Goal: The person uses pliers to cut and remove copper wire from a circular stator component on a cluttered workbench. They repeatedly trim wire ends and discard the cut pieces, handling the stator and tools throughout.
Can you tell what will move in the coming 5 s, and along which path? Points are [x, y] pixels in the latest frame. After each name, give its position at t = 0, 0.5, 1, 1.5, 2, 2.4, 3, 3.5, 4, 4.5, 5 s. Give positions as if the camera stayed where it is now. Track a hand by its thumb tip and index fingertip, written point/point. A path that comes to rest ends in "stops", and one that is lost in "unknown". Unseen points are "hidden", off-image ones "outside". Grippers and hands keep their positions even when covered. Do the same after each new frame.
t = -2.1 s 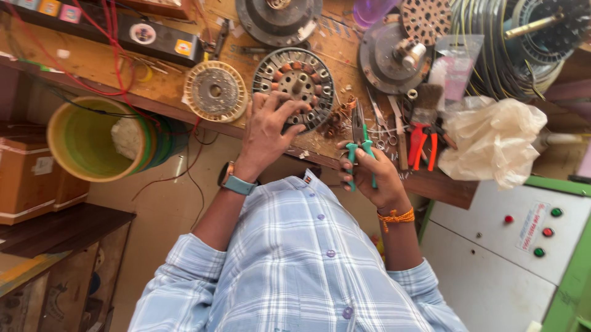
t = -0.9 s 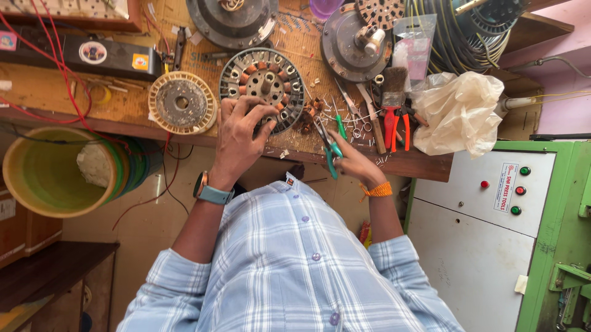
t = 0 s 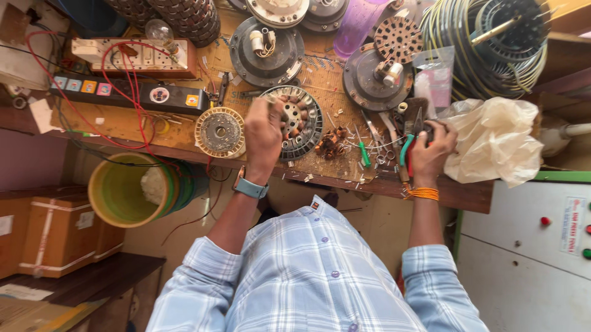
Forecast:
teal-handled pliers: [413, 140] [392, 154] stops
copper-wound stator with shaft: [290, 118] [292, 118] [282, 117] [285, 119] [277, 107] [270, 103] [266, 97] [264, 99] [267, 104] [272, 105] [273, 104]
left hand: [276, 98]/[279, 102] [250, 107]/[260, 101] [279, 146]/[257, 118] [283, 126]/[269, 101] [281, 125]/[274, 94] [274, 132]/[254, 93] [271, 129]/[236, 76] [266, 133]/[249, 90] [255, 119]/[260, 104] [262, 109]/[264, 98] [249, 97]/[250, 92]
right hand: [422, 124]/[430, 112] [392, 129]/[386, 123] [353, 140]/[346, 135] [296, 130]/[293, 111] [281, 123]/[286, 99] [271, 110]/[275, 94] [276, 105]/[269, 94] [269, 133]/[266, 100] [275, 133]/[270, 101] [356, 141]/[360, 124] [399, 156]/[406, 141]

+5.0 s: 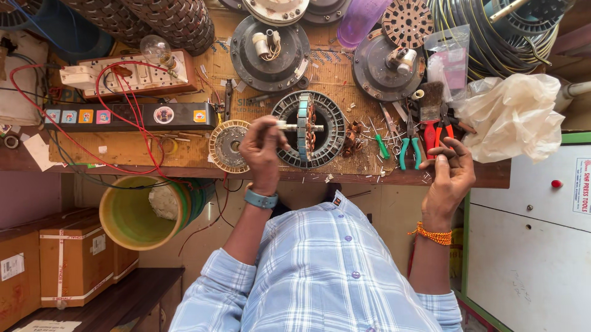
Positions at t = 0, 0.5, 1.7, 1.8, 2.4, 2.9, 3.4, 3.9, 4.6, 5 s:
left hand: [277, 124]/[277, 118] [293, 144]/[293, 136] [302, 152]/[297, 132] [302, 152]/[296, 133] [302, 148]/[287, 126] [305, 150]/[284, 116] [297, 136]/[298, 130] [282, 130]/[283, 127] [322, 164]/[298, 133] [309, 153]/[295, 117]
right hand: [441, 155]/[447, 139] [423, 148]/[419, 138] [323, 140]/[320, 136] [314, 146]/[317, 138] [320, 162]/[310, 138] [333, 171]/[306, 136] [350, 152]/[342, 135] [382, 153]/[376, 145] [343, 151]/[332, 145] [307, 140]/[312, 123]

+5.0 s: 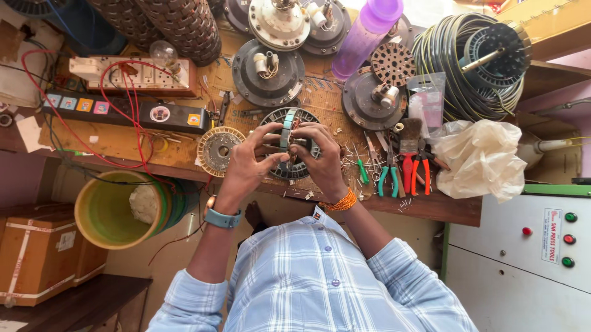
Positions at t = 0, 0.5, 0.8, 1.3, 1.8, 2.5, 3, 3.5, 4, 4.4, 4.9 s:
left hand: [287, 159]/[279, 124] [287, 158]/[275, 126] [286, 158]/[278, 138] [284, 157]/[274, 128] [276, 133]/[277, 133] [268, 148]/[270, 139] [290, 159]/[277, 131] [281, 155]/[270, 130] [274, 143]/[275, 129] [274, 137]/[275, 129] [277, 154]/[275, 141]
right hand: [286, 145]/[292, 129] [289, 138]/[291, 130] [305, 161]/[293, 138] [300, 166]/[287, 138] [306, 164]/[306, 140] [330, 169]/[323, 161] [295, 162]/[290, 137] [307, 173]/[286, 137] [300, 166]/[295, 134] [333, 167]/[331, 148] [312, 176]/[302, 162]

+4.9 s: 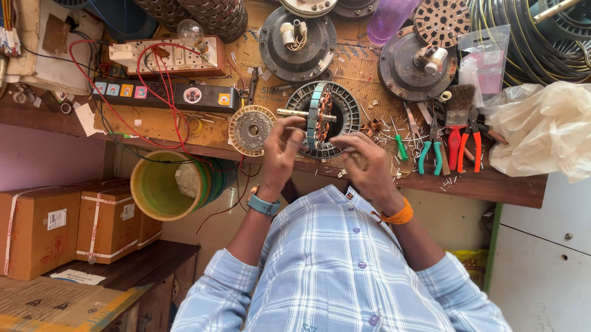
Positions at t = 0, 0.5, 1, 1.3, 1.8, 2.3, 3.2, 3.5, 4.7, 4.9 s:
left hand: [306, 132]/[304, 118] [318, 139]/[309, 112] [297, 119]/[300, 118] [299, 132]/[295, 120] [325, 141]/[309, 109] [323, 141]/[307, 107] [290, 115]/[293, 115] [310, 138]/[294, 118] [300, 113]/[302, 100] [301, 114]/[302, 98]
right hand: [345, 155]/[333, 140] [332, 153]/[319, 125] [333, 155]/[330, 124] [340, 158]/[329, 140] [332, 154]/[325, 127] [326, 149]/[316, 124] [345, 152]/[344, 122] [344, 154]/[333, 143] [333, 136]/[323, 119] [329, 134]/[321, 108]

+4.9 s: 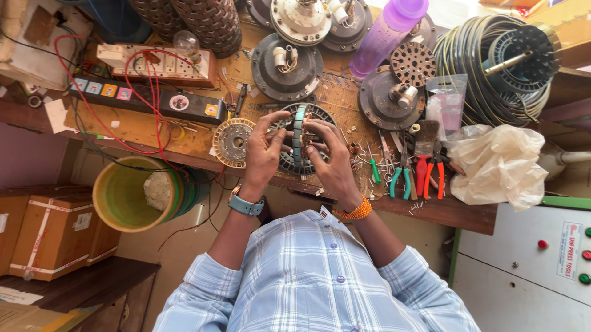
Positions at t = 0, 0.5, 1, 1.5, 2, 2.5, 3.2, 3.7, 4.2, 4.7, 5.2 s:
left hand: [286, 128]/[288, 113] [302, 152]/[294, 128] [288, 140]/[291, 128] [285, 134]/[284, 130] [308, 161]/[296, 134] [292, 143]/[290, 128] [290, 142]/[291, 135] [312, 163]/[295, 142] [305, 152]/[294, 124] [300, 154]/[292, 130] [299, 154]/[293, 130]
right hand: [310, 148]/[305, 124] [319, 170]/[304, 139] [314, 172]/[299, 136] [319, 174]/[317, 144] [323, 183]/[303, 150] [309, 175]/[308, 140] [355, 164]/[348, 157] [317, 170]/[306, 156] [317, 161]/[310, 134] [311, 165]/[304, 137] [308, 174]/[304, 139]

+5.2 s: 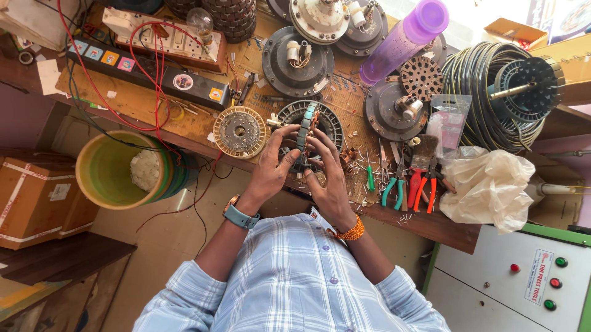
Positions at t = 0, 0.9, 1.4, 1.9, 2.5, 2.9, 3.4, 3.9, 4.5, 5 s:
copper-wound stator with shaft: [307, 131] [306, 132] [307, 130] [306, 132] [308, 134] [306, 133] [306, 134] [307, 134] [326, 140] [327, 145]
left hand: [300, 151]/[297, 126] [299, 154]/[296, 126] [299, 154]/[296, 128] [298, 131]/[297, 130] [280, 127]/[278, 123] [291, 144]/[295, 132] [304, 157]/[294, 127] [300, 155]/[291, 131] [318, 174]/[327, 150] [310, 152]/[304, 133]
right hand: [307, 173]/[309, 137] [308, 163]/[308, 136] [309, 166]/[305, 135] [318, 174]/[325, 133] [385, 168]/[412, 145] [381, 178]/[378, 168] [362, 183]/[356, 173] [369, 185]/[363, 178] [363, 182]/[357, 175] [357, 188]/[350, 181]

